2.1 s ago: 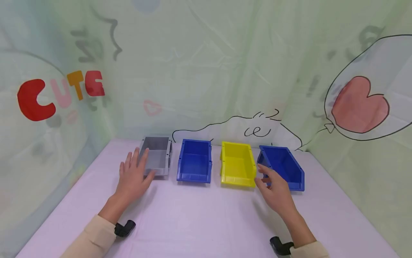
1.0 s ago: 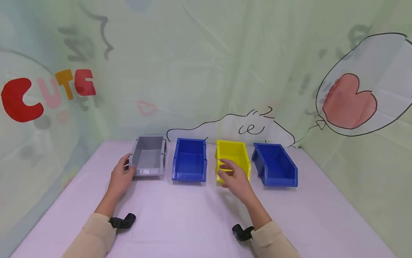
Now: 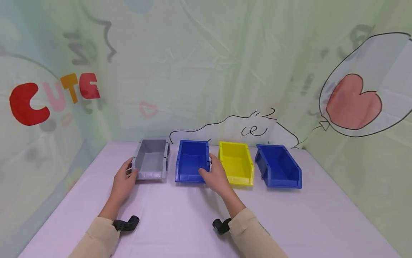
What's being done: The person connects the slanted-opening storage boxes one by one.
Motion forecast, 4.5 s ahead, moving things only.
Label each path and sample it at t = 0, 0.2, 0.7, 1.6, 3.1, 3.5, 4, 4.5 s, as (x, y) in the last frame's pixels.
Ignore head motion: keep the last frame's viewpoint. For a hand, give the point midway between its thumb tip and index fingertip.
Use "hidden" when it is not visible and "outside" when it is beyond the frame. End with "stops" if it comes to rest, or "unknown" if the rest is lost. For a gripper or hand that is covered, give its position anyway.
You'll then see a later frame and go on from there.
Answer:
blue storage box: (193, 161) (193, 161) (193, 161) (190, 155) (186, 151) stops
right hand: (215, 160) (216, 160) (217, 161) (216, 157) (212, 152) (210, 148) stops

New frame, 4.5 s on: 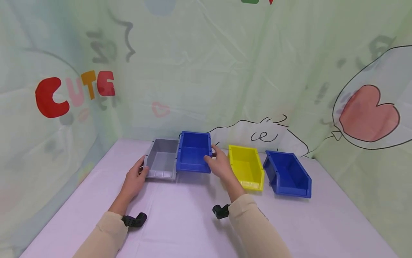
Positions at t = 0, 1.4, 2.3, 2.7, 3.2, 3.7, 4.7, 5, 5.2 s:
blue storage box: (194, 152) (195, 151) (194, 153) (194, 156) (194, 158) stops
right hand: (219, 149) (185, 156) (185, 159) (185, 162) (185, 163) (186, 166) (186, 166) (187, 166) (190, 163)

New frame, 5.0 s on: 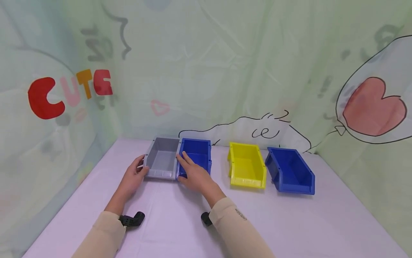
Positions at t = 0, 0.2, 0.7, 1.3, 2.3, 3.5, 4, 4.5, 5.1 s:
yellow storage box: (247, 166) (247, 166) (247, 166) (247, 166) (247, 166) (245, 165) (244, 160) (238, 152) (231, 153)
right hand: (187, 165) (190, 162) (206, 153) (235, 145) (268, 157) (270, 165) (268, 161) (261, 154) (254, 154)

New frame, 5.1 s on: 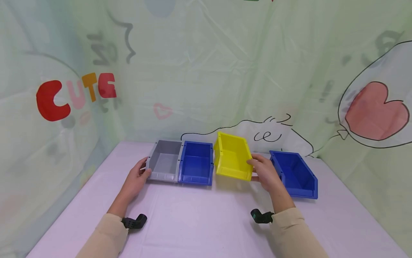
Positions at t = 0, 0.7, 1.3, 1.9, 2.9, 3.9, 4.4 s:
right hand: (256, 157) (256, 157) (255, 157) (253, 158) (246, 149) (222, 158) (220, 160)

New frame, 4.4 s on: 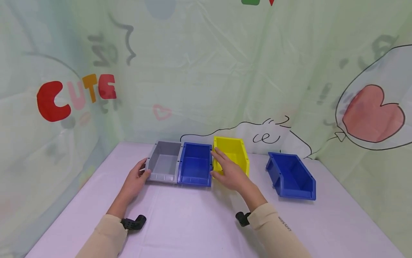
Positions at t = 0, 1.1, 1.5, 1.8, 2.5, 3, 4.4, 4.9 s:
yellow storage box: (230, 158) (230, 161) (229, 163) (229, 164) stops
right hand: (220, 162) (219, 164) (219, 167) (219, 167) (219, 170) (219, 171) (224, 157) (234, 154)

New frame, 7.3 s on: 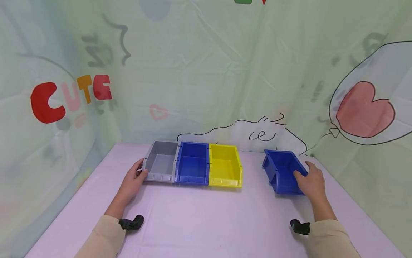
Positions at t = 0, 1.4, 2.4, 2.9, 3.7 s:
blue storage box: (286, 172) (280, 170) (266, 158) (261, 157) (260, 158)
right hand: (312, 166) (308, 171) (293, 160) (288, 158) (288, 157)

